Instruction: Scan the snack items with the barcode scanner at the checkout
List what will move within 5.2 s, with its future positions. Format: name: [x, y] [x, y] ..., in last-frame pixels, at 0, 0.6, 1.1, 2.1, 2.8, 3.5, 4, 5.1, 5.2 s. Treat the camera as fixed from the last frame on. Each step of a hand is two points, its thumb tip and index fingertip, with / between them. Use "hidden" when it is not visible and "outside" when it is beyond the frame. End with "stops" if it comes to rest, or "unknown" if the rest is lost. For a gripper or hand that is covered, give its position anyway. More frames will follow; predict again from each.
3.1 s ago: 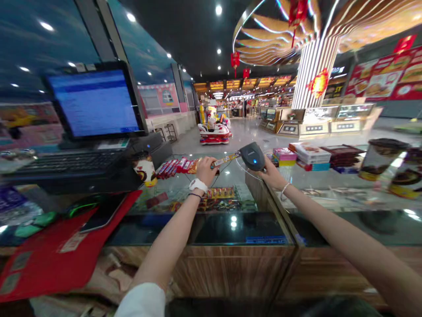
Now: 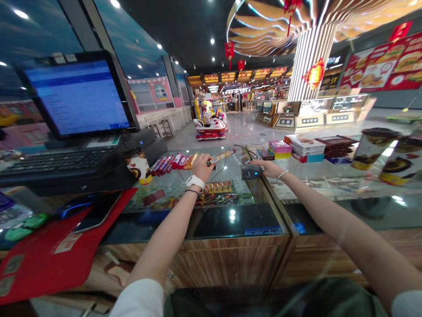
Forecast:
brown and gold snack bar: [222, 157] [222, 157] [226, 158] [233, 164] [216, 163] [207, 157] [208, 159] [209, 156] [209, 156]
left hand: [214, 163]/[213, 162] [216, 163]/[215, 162] [218, 163]/[217, 161] [226, 167]/[231, 162] [207, 169]/[211, 164] [200, 168]/[204, 156] unknown
right hand: [258, 172]/[247, 168] [252, 180]/[243, 164] [254, 173]/[248, 160] [240, 171]/[234, 165] [219, 173]/[214, 160] [209, 165]/[206, 159] [209, 172]/[209, 162] [218, 174]/[212, 166] [218, 174]/[212, 166]

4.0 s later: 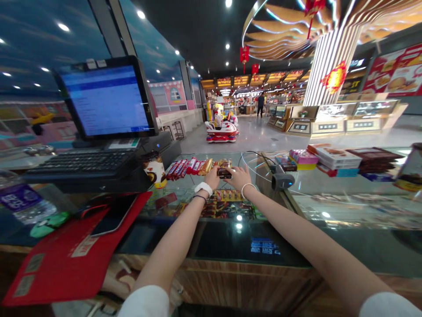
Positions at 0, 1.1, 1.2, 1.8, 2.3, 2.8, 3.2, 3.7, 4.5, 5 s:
blue snack bar: [285, 159] [285, 159] [285, 159] [285, 159] [285, 159] [285, 159] [285, 159] [285, 159] [297, 165] [325, 179]
right hand: [224, 178]/[225, 168] [234, 181]/[227, 172] [234, 181]/[228, 172] [234, 181]/[228, 172] [240, 176]/[234, 166] [286, 168]/[279, 158] [299, 170]/[291, 159] [293, 172]/[287, 161] [302, 178]/[292, 168] [334, 193]/[325, 180]

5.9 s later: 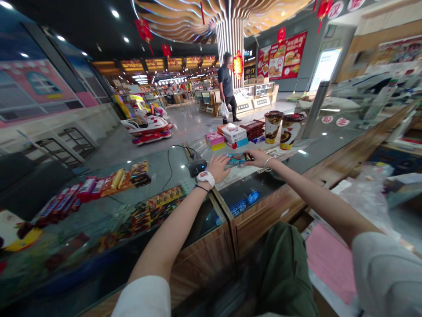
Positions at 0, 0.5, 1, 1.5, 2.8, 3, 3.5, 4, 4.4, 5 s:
black barcode scanner: [196, 166] [196, 166] [196, 166] [196, 166] [196, 166] [196, 166] [196, 166] [196, 172] [189, 174] [196, 137]
blue snack bar: [238, 158] [233, 146] [199, 149] [161, 154] [162, 165] [162, 166] [155, 167] stops
left hand: [229, 169]/[230, 159] [221, 161]/[224, 148] [186, 167]/[192, 152] [148, 173]/[154, 157] [153, 174]/[152, 166] [155, 174]/[155, 168] [146, 174]/[147, 169] [148, 176]/[149, 170] [144, 177]/[145, 170] [143, 177]/[144, 171]
right hand: [244, 164]/[242, 154] [241, 152]/[237, 142] [210, 154]/[205, 143] [175, 161]/[167, 149] [181, 162]/[173, 155] [182, 162]/[175, 157] [210, 160]/[195, 155] [204, 168]/[191, 165] [200, 169]/[188, 166] [195, 149]/[198, 141]

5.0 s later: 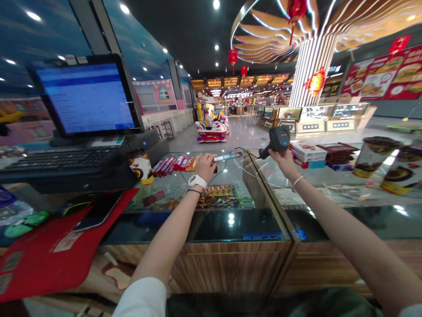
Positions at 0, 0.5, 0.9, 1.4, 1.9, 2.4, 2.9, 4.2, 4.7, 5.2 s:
black barcode scanner: [279, 139] [255, 155] [246, 164] [239, 169] [239, 168] [239, 168] [240, 168] [255, 176] stops
blue snack bar: [227, 157] [225, 156] [223, 156] [223, 159] [223, 159] [222, 159] [222, 159] [226, 158] [231, 162] [213, 154]
left hand: [216, 162]/[218, 157] [216, 161]/[217, 157] [214, 162]/[216, 158] [215, 163]/[216, 161] [215, 164]/[216, 161] [215, 164]/[216, 161] [215, 164]/[216, 161] [214, 162]/[218, 158] [222, 162]/[224, 158] [206, 160]/[205, 149]
right hand: [268, 151]/[270, 144] [256, 166]/[253, 154] [249, 174]/[248, 165] [244, 178]/[244, 170] [244, 177]/[244, 170] [244, 177]/[245, 170] [245, 178]/[242, 165] [261, 167]/[252, 158] [251, 168]/[241, 160] [225, 164]/[219, 157]

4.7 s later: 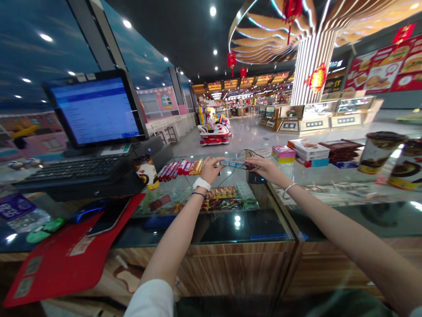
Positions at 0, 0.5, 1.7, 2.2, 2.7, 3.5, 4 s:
blue snack bar: [233, 164] [216, 157] [211, 165] [213, 161] [213, 156] stops
left hand: [224, 165]/[226, 160] [209, 163]/[207, 153] [206, 170]/[210, 167] [206, 169]/[208, 164] [208, 170]/[211, 167] stops
right hand: [253, 170]/[243, 162] [228, 166]/[221, 159] [215, 174]/[213, 165] [220, 174]/[218, 169] [221, 176]/[217, 169] [221, 177]/[216, 168] [220, 174]/[216, 165]

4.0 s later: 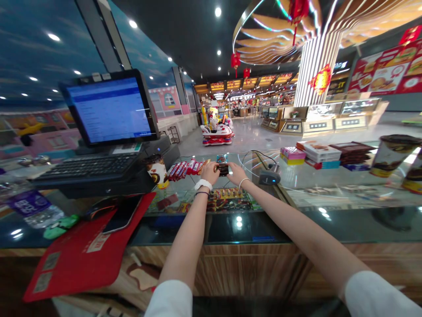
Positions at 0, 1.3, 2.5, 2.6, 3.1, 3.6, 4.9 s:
pink snack box: [292, 152] [292, 152] [289, 147] [289, 146] [292, 142] [275, 147] [245, 162]
left hand: [216, 170]/[220, 165] [287, 164]/[289, 154] [288, 160]/[286, 149] [288, 157]/[288, 150] [288, 153]/[291, 146] [258, 157]/[264, 143] [241, 170]/[236, 153]
right hand: [229, 174]/[224, 165] [295, 161]/[291, 147] [297, 154]/[293, 149] [297, 154]/[293, 150] [299, 151]/[295, 146] [286, 154]/[281, 149] [259, 174]/[252, 158]

